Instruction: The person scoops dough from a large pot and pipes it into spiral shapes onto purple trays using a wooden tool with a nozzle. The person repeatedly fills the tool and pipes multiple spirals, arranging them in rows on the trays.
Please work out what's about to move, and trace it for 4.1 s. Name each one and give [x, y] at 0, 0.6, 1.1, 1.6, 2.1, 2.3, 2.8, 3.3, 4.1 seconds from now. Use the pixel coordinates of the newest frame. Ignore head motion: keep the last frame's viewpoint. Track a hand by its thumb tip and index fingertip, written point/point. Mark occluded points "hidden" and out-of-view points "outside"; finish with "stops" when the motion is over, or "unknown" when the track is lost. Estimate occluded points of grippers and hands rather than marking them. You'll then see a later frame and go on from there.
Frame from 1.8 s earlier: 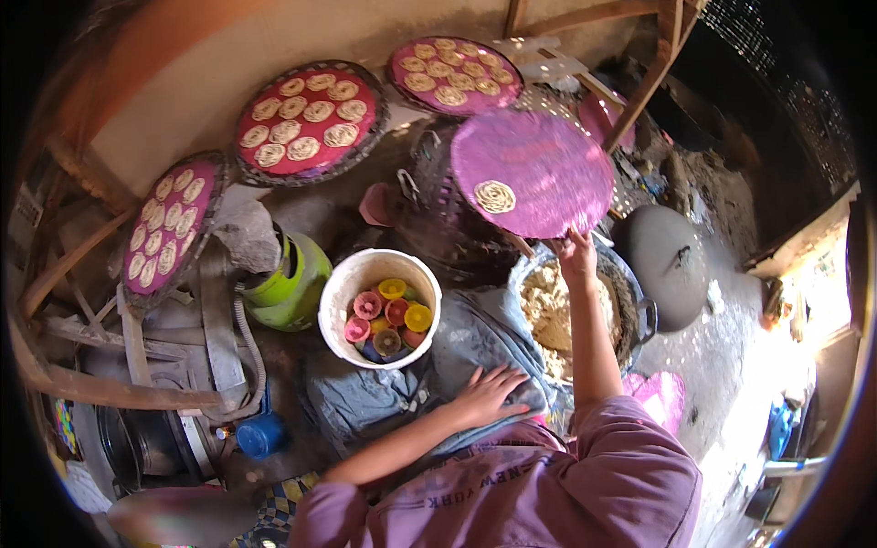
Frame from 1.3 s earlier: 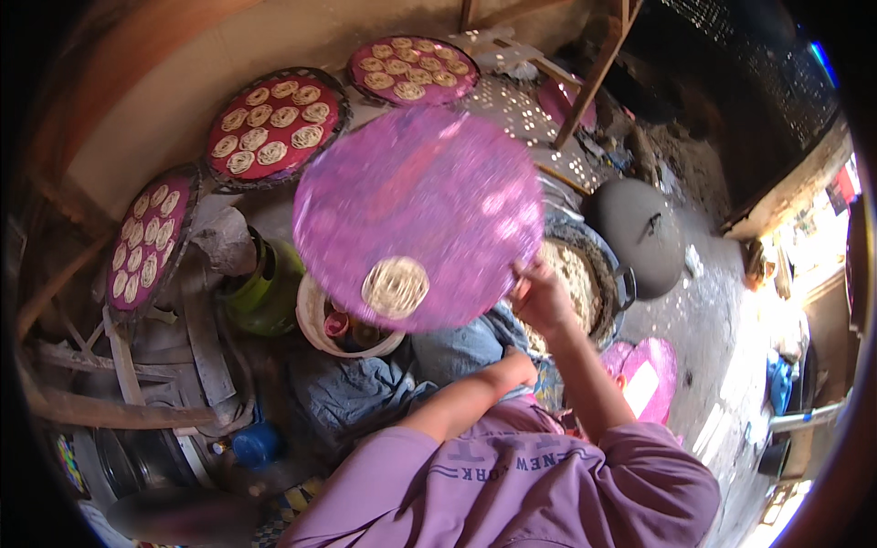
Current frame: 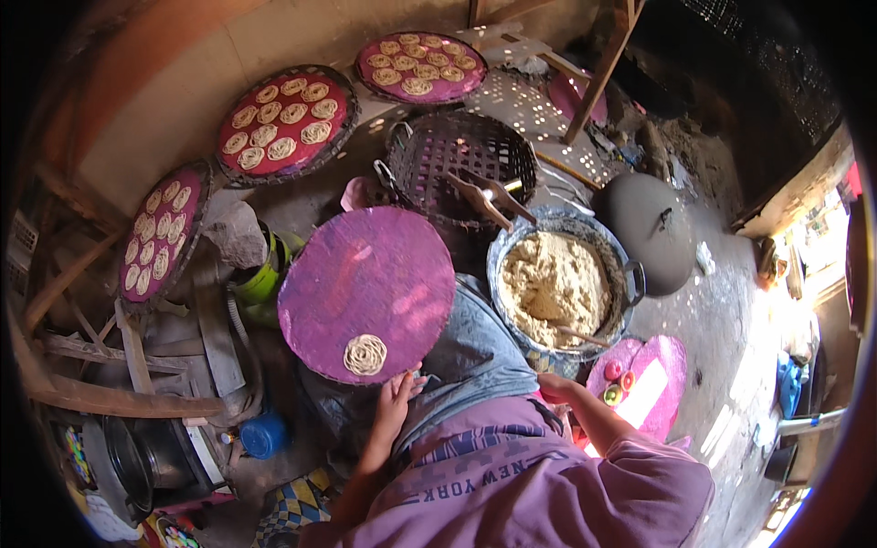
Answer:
wooden dough press with brass nozzle: [489, 199] [469, 184] [239, 287] [327, 294] [294, 308] [321, 315] [349, 292] [373, 269] [361, 234]
left hand: [407, 377]/[415, 369] [368, 392]/[378, 387] [246, 197]/[344, 137] [291, 241]/[315, 229] [264, 241]/[292, 233] [302, 245]/[327, 240] [298, 257]/[313, 254] [259, 243]/[272, 242] [295, 210]/[326, 201]
right hand: [514, 369]/[500, 380] [495, 223]/[513, 199] [560, 286]/[483, 332] [443, 262]/[462, 292] [448, 267]/[473, 312] [480, 262]/[485, 298] [445, 281]/[430, 310] [414, 283]/[413, 302] [449, 221]/[477, 257]

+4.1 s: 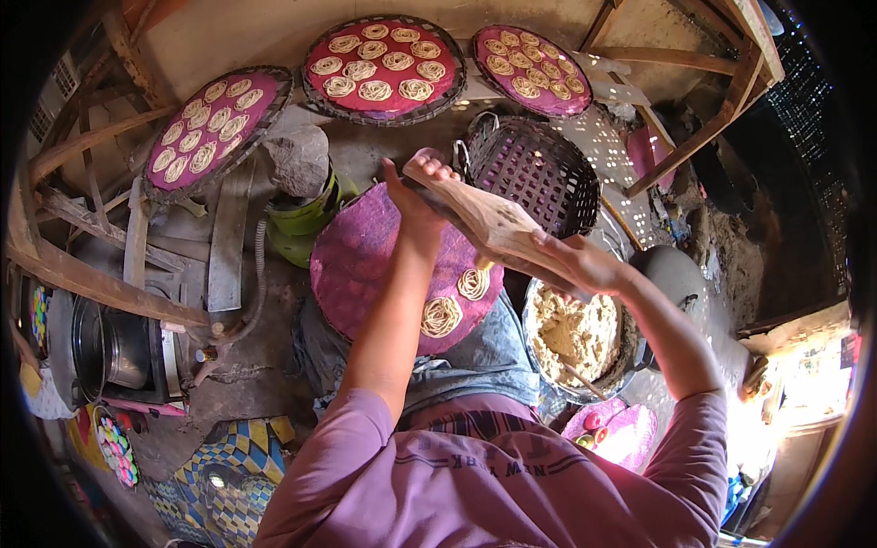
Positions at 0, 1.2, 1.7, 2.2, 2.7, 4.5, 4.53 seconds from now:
wooden dough press with brass nozzle: [493, 227] [477, 214] [495, 205] [498, 214] [479, 196] [458, 175] [457, 174]
left hand: [375, 159]/[415, 164] [352, 142]/[387, 153] [383, 140]/[415, 147] [395, 152]/[419, 161] [363, 149]/[384, 158] [340, 121]/[358, 137] [335, 115]/[353, 132]
right hand: [537, 238]/[541, 279] [546, 203]/[510, 248] [535, 200]/[541, 250] [570, 188]/[527, 233] [502, 222]/[484, 235] [480, 186]/[460, 203] [479, 183]/[461, 197]

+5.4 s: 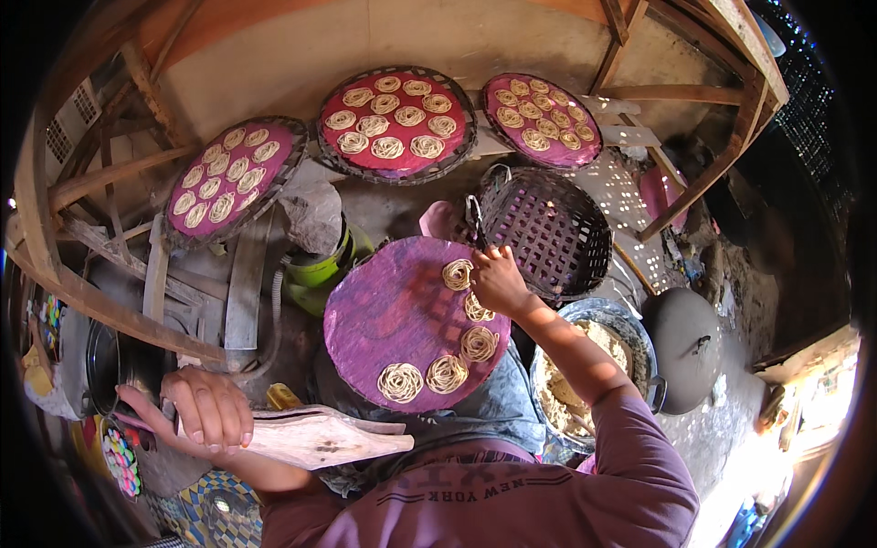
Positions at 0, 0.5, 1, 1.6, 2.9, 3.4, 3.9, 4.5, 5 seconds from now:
wooden dough press with brass nozzle: [304, 436] [303, 432] [318, 428] [523, 362] [597, 299] [627, 264] [612, 318] [605, 318] [595, 299]
dough spoon: hidden hidden hidden hidden [596, 392] [571, 427] [565, 436] [670, 387] [681, 367]
left hand: [114, 382]/[190, 434] [116, 393]/[188, 437] [127, 370]/[202, 421] [537, 403]/[545, 377] [608, 314]/[607, 296] [640, 295]/[642, 266] [620, 326]/[624, 320] [622, 352]/[629, 338] [621, 329]/[623, 315]
right hand: [475, 283]/[480, 279] [481, 268]/[486, 263] [474, 263]/[474, 259] [578, 381]/[560, 386] [603, 392]/[586, 391] [577, 441]/[573, 428] [569, 449]/[566, 440] [665, 403]/[664, 390] [685, 416]/[690, 397]

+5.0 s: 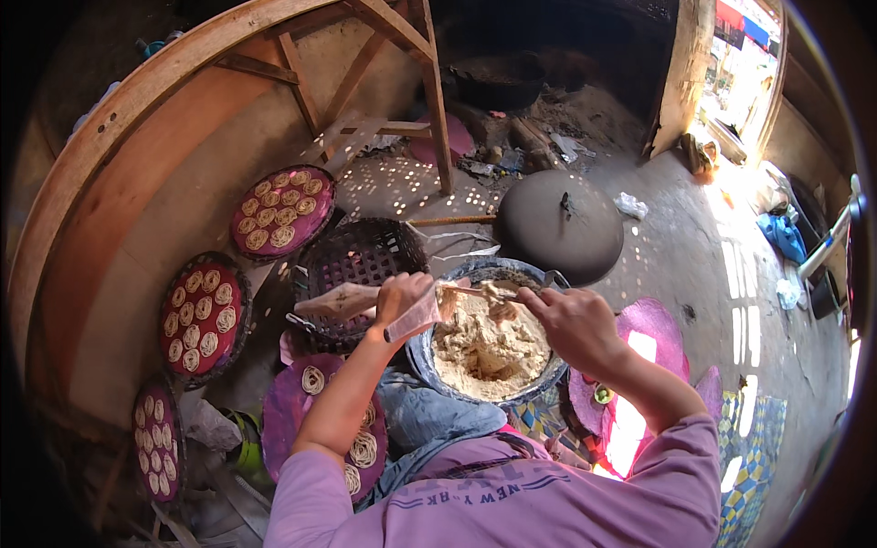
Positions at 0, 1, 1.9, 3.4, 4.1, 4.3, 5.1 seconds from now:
wooden dough press with brass nozzle: [393, 308] [395, 263] [303, 425] [265, 465] [273, 450] [275, 453] [267, 432]
dough spoon: [480, 293] [513, 334] hidden [518, 382] stops
left hand: [439, 302]/[428, 293] [417, 257]/[409, 253] [316, 440]/[319, 421] [201, 495]/[206, 486] [235, 471]/[252, 449] [281, 466]/[295, 458] [264, 477]/[261, 468]
right hand: [546, 311]/[532, 294] [518, 344]/[524, 334] [335, 428]/[306, 358] [268, 439]/[313, 448] [293, 445]/[317, 438] [300, 449]/[319, 440] [305, 432]/[317, 422]

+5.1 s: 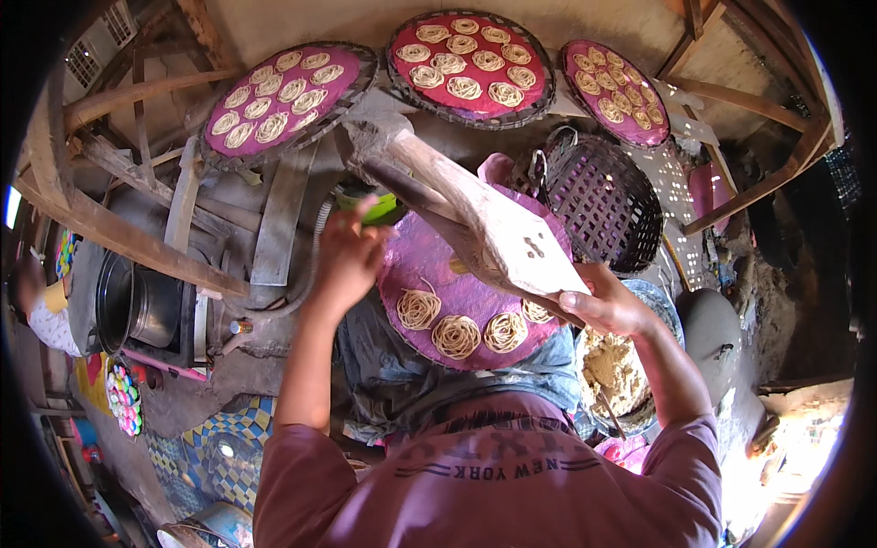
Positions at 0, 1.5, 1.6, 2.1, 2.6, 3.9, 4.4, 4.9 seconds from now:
wooden dough press with brass nozzle: [486, 236] [513, 255] [505, 249] [530, 255] [538, 250] [541, 213] [550, 231] [556, 224]
left hand: [381, 248]/[388, 237] [387, 170]/[428, 178] [376, 169]/[420, 176] [401, 162]/[442, 173] [493, 251]/[491, 258] [426, 127]/[450, 147] [473, 160]/[501, 193] [510, 215]/[511, 252]
right hand: [560, 299]/[541, 286] [559, 261]/[549, 308] [561, 262]/[552, 311] [580, 273]/[575, 313] [592, 277]/[574, 307] [581, 224]/[572, 272] [593, 252]/[579, 287] [598, 254]/[578, 278]

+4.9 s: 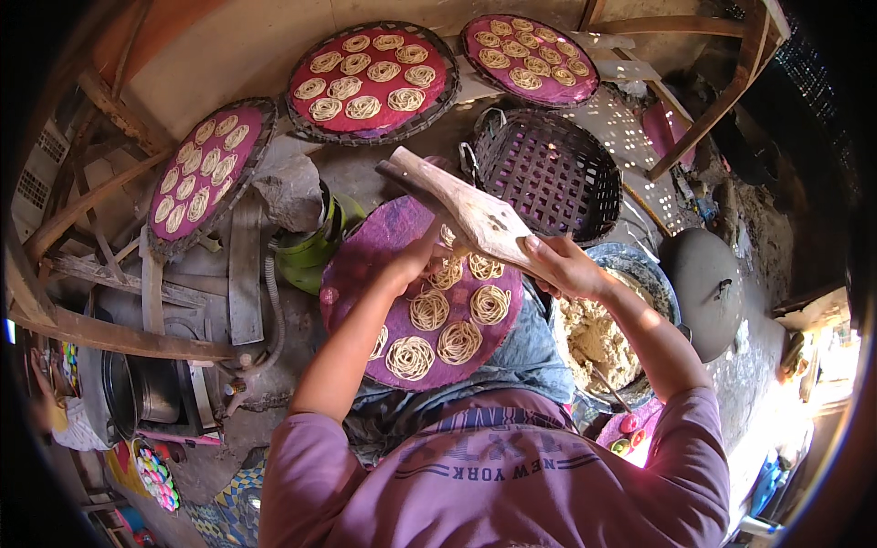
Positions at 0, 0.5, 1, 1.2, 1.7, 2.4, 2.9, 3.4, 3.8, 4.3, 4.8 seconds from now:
round purple tray: [422, 292] [422, 292] [422, 292] [422, 292] [422, 292] [422, 292] [422, 292] [422, 292] [422, 292] [422, 291] [410, 277]
wooden dough press with brass nozzle: [477, 219] [454, 182] [426, 178] [418, 169] [444, 180] [442, 173] [402, 220] [421, 215] [420, 216] [461, 195] [579, 215]
left hand: [438, 221]/[453, 256] [308, 114]/[363, 104] [310, 143]/[335, 145] [303, 137]/[330, 142] [404, 168]/[420, 200] [328, 152]/[370, 147] [277, 190]/[306, 202] [305, 186]/[331, 192] [377, 215]/[414, 244] [382, 260]/[365, 239] [330, 308]/[335, 302]
right hand: [528, 239]/[521, 267] [521, 183]/[516, 234] [455, 170]/[478, 209] [455, 164]/[477, 203] [486, 184]/[487, 215] [488, 177]/[493, 223] [442, 206]/[458, 228] [459, 210]/[484, 234] [465, 216]/[480, 243] [510, 203]/[514, 229] [618, 258]/[594, 287]

